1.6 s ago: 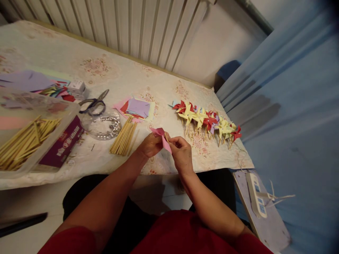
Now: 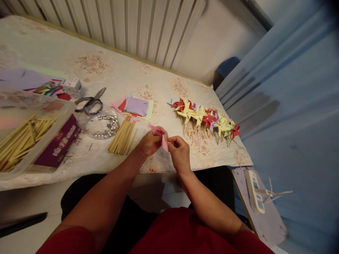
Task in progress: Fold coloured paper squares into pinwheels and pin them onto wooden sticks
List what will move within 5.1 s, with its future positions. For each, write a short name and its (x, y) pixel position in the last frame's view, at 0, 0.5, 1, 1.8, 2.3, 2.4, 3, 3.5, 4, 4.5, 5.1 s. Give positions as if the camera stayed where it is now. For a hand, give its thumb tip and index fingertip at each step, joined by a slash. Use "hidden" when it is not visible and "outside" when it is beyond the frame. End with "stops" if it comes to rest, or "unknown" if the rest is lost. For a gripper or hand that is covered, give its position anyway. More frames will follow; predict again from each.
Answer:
pink paper pinwheel: (161, 136) (161, 135) (161, 135) (165, 130) stops
left hand: (166, 137)/(163, 135) (165, 138)/(162, 135) (165, 135)/(161, 133) (160, 127)/(160, 134) (163, 135)/(161, 138) (163, 135)/(161, 138) (166, 136)/(162, 139) (163, 136)/(159, 138) (166, 138)/(164, 140) (166, 137)/(164, 138) (164, 139)/(162, 140)

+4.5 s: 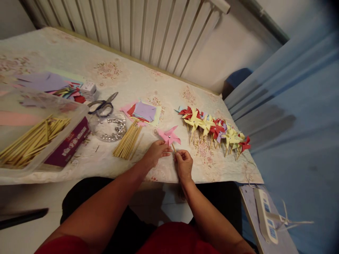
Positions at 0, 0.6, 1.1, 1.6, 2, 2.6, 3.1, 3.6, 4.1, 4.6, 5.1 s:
pink paper pinwheel: (169, 136) (169, 137) (169, 137) (170, 137) (171, 137) (177, 138) stops
wooden stick: (174, 148) (173, 149) (173, 150) (173, 151) (171, 151) (171, 156) stops
left hand: (171, 145)/(169, 146) (169, 146)/(167, 148) (172, 145)/(170, 149) (176, 151)/(173, 151) (176, 149)/(172, 150) (177, 153)/(173, 152) (175, 155)/(173, 152) (175, 155)/(173, 151) (175, 153)/(172, 150) stops

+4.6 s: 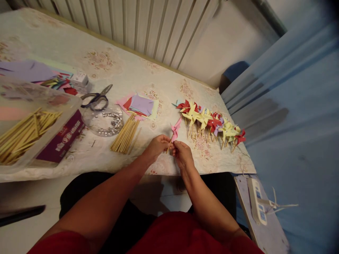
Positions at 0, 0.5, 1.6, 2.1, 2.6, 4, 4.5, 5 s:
pink paper pinwheel: (175, 131) (175, 131) (169, 125) (168, 125) (167, 126) stops
left hand: (172, 145)/(170, 142) (172, 146)/(171, 142) (173, 142)/(168, 140) (172, 144)/(169, 140) (168, 136)/(165, 139) (169, 137)/(165, 137) (165, 133)/(163, 132) (158, 126)/(154, 129)
right hand: (174, 141)/(173, 145) (172, 142)/(174, 146) (166, 151)/(167, 150) (169, 147)/(169, 151) (168, 148)/(168, 152) stops

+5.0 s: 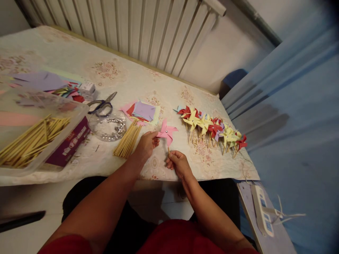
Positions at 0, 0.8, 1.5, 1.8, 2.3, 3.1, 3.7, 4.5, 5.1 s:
pink paper pinwheel: (166, 132) (166, 132) (168, 131) (171, 131) (172, 130) (174, 134) (198, 129) (201, 123) (202, 124)
wooden stick: (168, 150) (168, 150) (169, 148) (171, 148) (171, 148) (172, 151) (195, 144) (199, 137) (200, 137)
left hand: (160, 132)/(156, 134) (160, 133)/(157, 135) (149, 128)/(155, 136) (165, 141)/(163, 141) (173, 150)/(168, 152) (158, 146)/(157, 149) stops
right hand: (168, 154)/(169, 158) (168, 154)/(169, 158) (169, 153)/(169, 156) (170, 151)/(170, 154) (169, 153)/(170, 155) (170, 155)/(172, 156) (196, 148)/(194, 149) (197, 142)/(194, 142) (198, 142)/(195, 142)

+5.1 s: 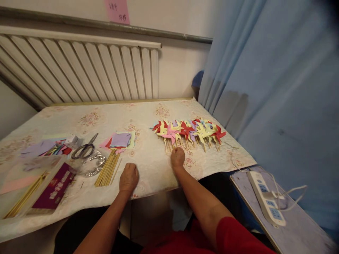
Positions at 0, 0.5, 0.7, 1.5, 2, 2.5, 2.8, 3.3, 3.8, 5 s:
right hand: (176, 150)/(174, 151) (178, 156)/(174, 157) (176, 161)/(173, 162) (172, 163)/(171, 165) (172, 165)/(171, 166) stops

